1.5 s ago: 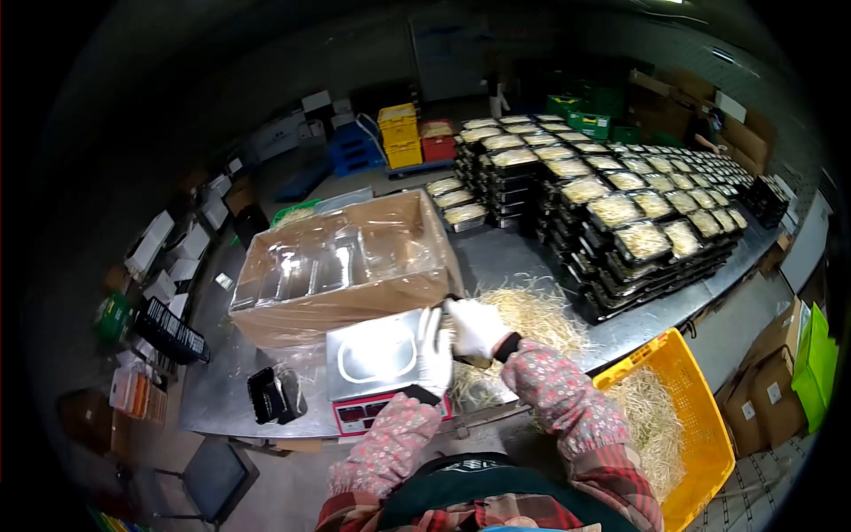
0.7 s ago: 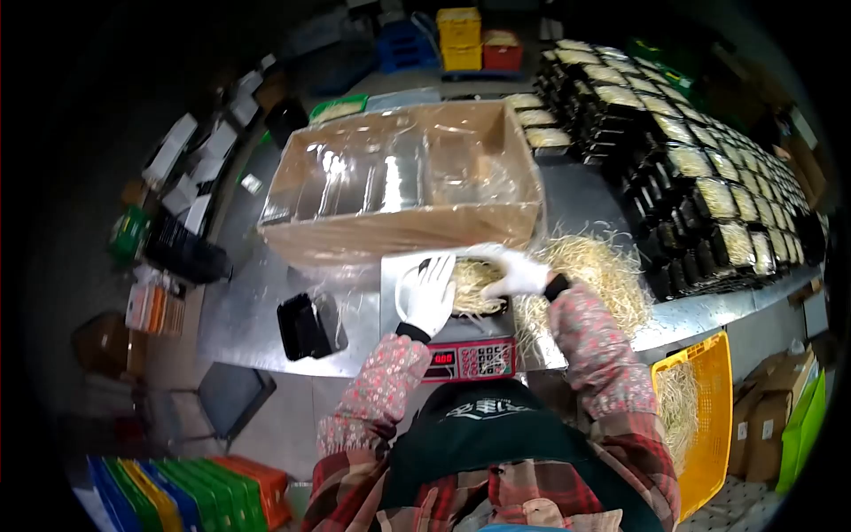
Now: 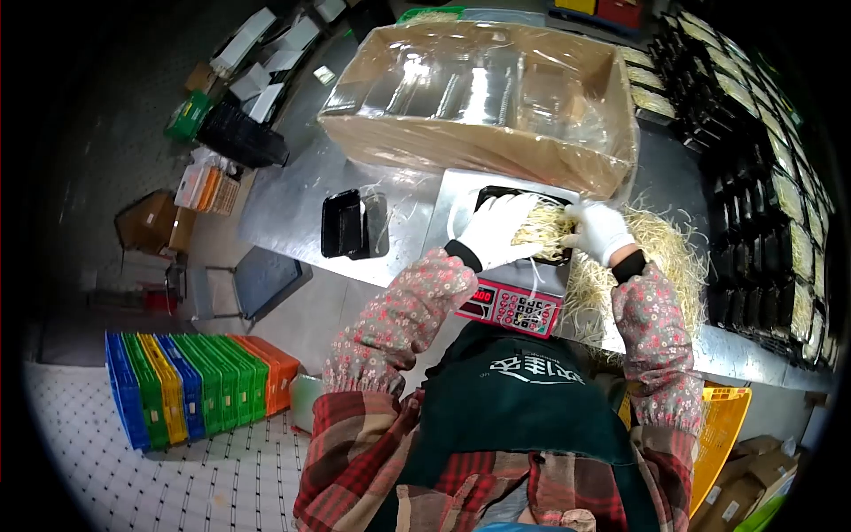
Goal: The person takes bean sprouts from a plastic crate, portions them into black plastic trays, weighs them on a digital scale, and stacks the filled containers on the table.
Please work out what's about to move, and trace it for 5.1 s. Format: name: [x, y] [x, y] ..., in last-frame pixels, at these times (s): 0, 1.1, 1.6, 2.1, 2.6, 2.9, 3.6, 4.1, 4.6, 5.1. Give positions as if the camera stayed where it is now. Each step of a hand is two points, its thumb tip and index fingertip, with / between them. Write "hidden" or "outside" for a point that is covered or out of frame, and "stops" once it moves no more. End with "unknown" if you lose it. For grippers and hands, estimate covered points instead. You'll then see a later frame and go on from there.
left hand: [535, 249]/[533, 200] [496, 216]/[505, 198] [519, 223]/[521, 204] [505, 215]/[505, 191] [518, 217]/[524, 197] [519, 222]/[527, 204] [520, 221]/[526, 200] [524, 214]/[525, 199] [528, 211]/[527, 200] [503, 242]/[506, 223]
right hand: [567, 243]/[568, 214] [611, 257]/[611, 253] [517, 244]/[528, 208] [542, 202]/[544, 195] [524, 222]/[521, 201] [525, 233]/[526, 206] [480, 118]/[480, 89] [489, 110]/[497, 101] [517, 118]/[522, 115] [517, 119]/[522, 113]

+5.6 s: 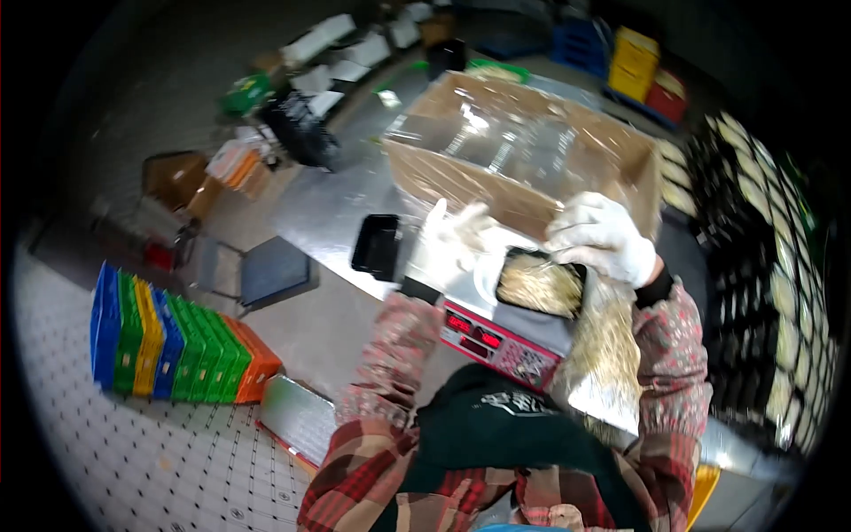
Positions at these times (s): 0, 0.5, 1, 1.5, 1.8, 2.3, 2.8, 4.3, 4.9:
black plastic tray: [541, 283] [541, 283] [540, 284] [542, 285] [561, 281] [693, 274] [707, 262] [723, 317] [723, 317]
clear plastic lid: [528, 245] [549, 281] [538, 282] [541, 283] [576, 281] [701, 273] [711, 261] [728, 318] [728, 318]
left hand: [443, 200]/[485, 209] [513, 278]/[514, 247] [512, 259]/[517, 253] [489, 292]/[494, 286] [510, 287]/[505, 282] [613, 298]/[617, 281] [575, 306]/[575, 293] [651, 519]/[662, 515] [663, 494]/[669, 490]
right hand: [566, 267]/[559, 246] [592, 287]/[596, 273] [581, 270]/[581, 271] [575, 312]/[586, 311] [581, 320]/[591, 319] [700, 288]/[702, 293] [708, 275]/[700, 284] outside outside

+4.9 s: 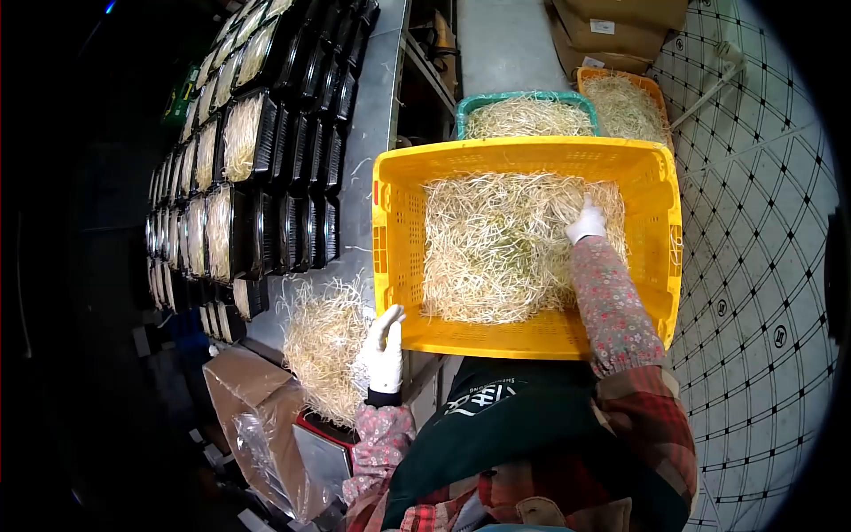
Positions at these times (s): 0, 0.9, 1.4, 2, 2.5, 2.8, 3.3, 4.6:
bunch of bean sprouts: hidden hidden [489, 247] [521, 215] [486, 227] [484, 218] [494, 227] [464, 237]
left hand: [396, 325]/[394, 308] [466, 318]/[478, 293] [471, 291]/[460, 239] [445, 301]/[447, 279] [468, 304]/[471, 246] [476, 243]/[467, 188] [462, 261]/[457, 240] [439, 294]/[448, 279]
right hand: [571, 229]/[595, 194] [518, 328]/[503, 293] [506, 275]/[511, 215] [542, 226]/[536, 200] [504, 294]/[493, 227] [510, 239]/[498, 180] [532, 211]/[518, 196] [480, 261]/[491, 207]

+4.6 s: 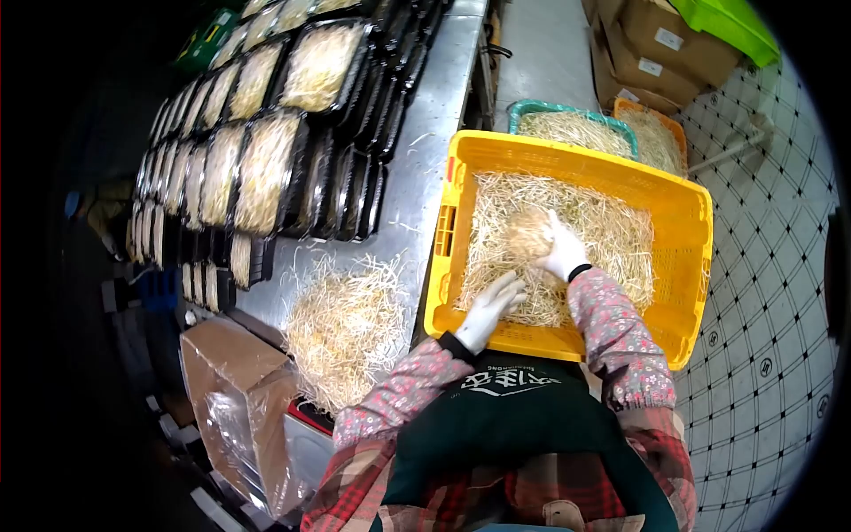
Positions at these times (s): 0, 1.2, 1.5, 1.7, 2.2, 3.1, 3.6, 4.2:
black plastic tray: hidden outside [337, 526] [332, 530] [271, 522] [302, 478] [305, 471] [305, 471]
bunch of bean sprouts: [528, 234] [526, 235] [372, 302] [305, 370] [248, 499] [293, 486] [296, 485] [293, 496]
left hand: [511, 287]/[510, 273] [356, 520]/outside [345, 513]/[348, 518] [344, 521]/[346, 524] [291, 528]/outside [304, 486]/[283, 482] [304, 484]/[289, 476] [286, 517]/[276, 513]
right hand: [536, 261]/[554, 211] [537, 222]/[536, 187] [398, 301]/[384, 262] [333, 363]/[310, 326] [267, 480]/[231, 467] [316, 487]/[294, 477] [301, 457]/[299, 450] [283, 391]/[284, 385]

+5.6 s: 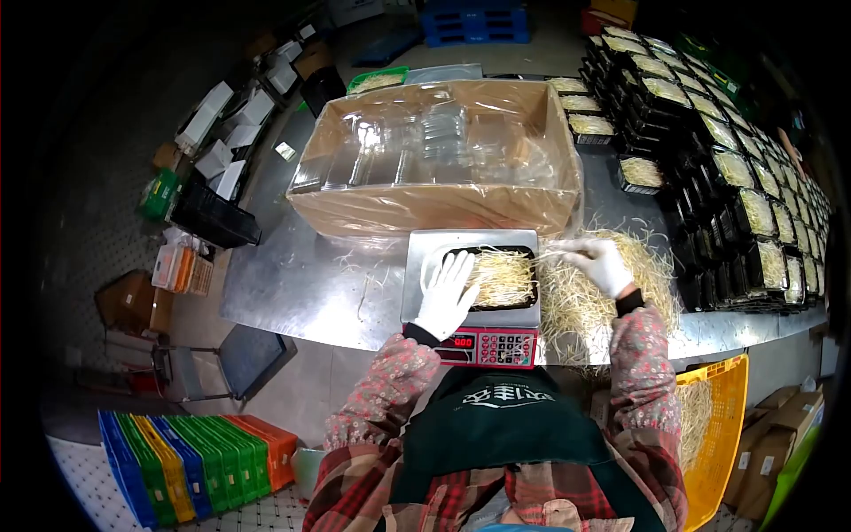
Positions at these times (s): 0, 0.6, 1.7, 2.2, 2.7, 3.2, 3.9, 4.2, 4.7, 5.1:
clear plastic lid: hidden hidden [484, 154] [475, 215] [490, 280] [489, 278] [491, 278] [492, 279] [493, 280] [491, 270]
left hand: [475, 289]/[468, 257] [502, 282]/[502, 257] [413, 226]/[439, 219] [437, 243]/[438, 227] [455, 275]/[448, 259] [450, 264]/[452, 257] [451, 260]/[453, 247] [457, 265]/[460, 252] [451, 281]/[444, 277] [456, 295]/[449, 297]
right hand: [569, 257]/[564, 246] [483, 279]/[505, 245] [481, 151]/[486, 151] [501, 221]/[490, 168] [530, 267]/[526, 259] [521, 251]/[523, 251] [521, 247]/[523, 248] [523, 247]/[525, 247] [534, 265]/[541, 264] [532, 284]/[543, 284]

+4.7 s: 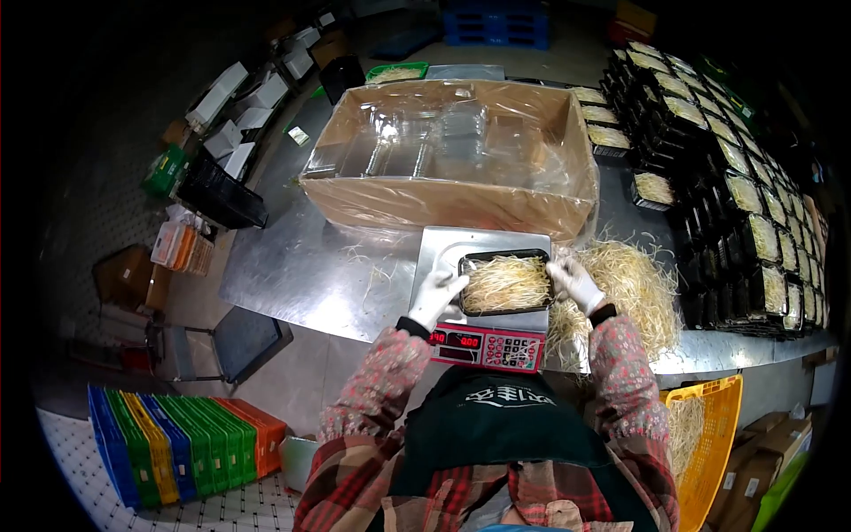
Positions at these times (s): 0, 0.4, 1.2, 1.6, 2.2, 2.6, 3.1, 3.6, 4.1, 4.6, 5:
black plastic tray: [505, 282] [505, 272] [518, 279] [665, 179] stops
clear plastic lid: [505, 282] [505, 271] [514, 279] [664, 178] stops
bunch of bean sprouts: [505, 283] [505, 273] [516, 280] [664, 179] stops
stack of empty black trays: [222, 196] [222, 196] [222, 196] [222, 196] [222, 196] [222, 196] [222, 196] [223, 196] [229, 205] [219, 236] [304, 258]
left hand: [465, 280]/[457, 275] [468, 294]/[460, 295] [497, 296]/[503, 310] [490, 296]/[495, 305] [410, 314]/[401, 312] [250, 283]/[240, 288] [196, 220]/[199, 226] [201, 208]/[215, 203] [207, 216]/[219, 211] [220, 257]/[228, 246] [269, 265]/[274, 255]
right hand: [547, 270]/[554, 270] [544, 289]/[555, 290] [534, 263]/[530, 259] [675, 198]/[673, 200] [669, 204]/[658, 201] [508, 88]/[504, 60] [230, 155]/[238, 159] [235, 184]/[239, 186] [234, 213]/[241, 202] [208, 239]/[219, 214] [303, 300]/[317, 276]

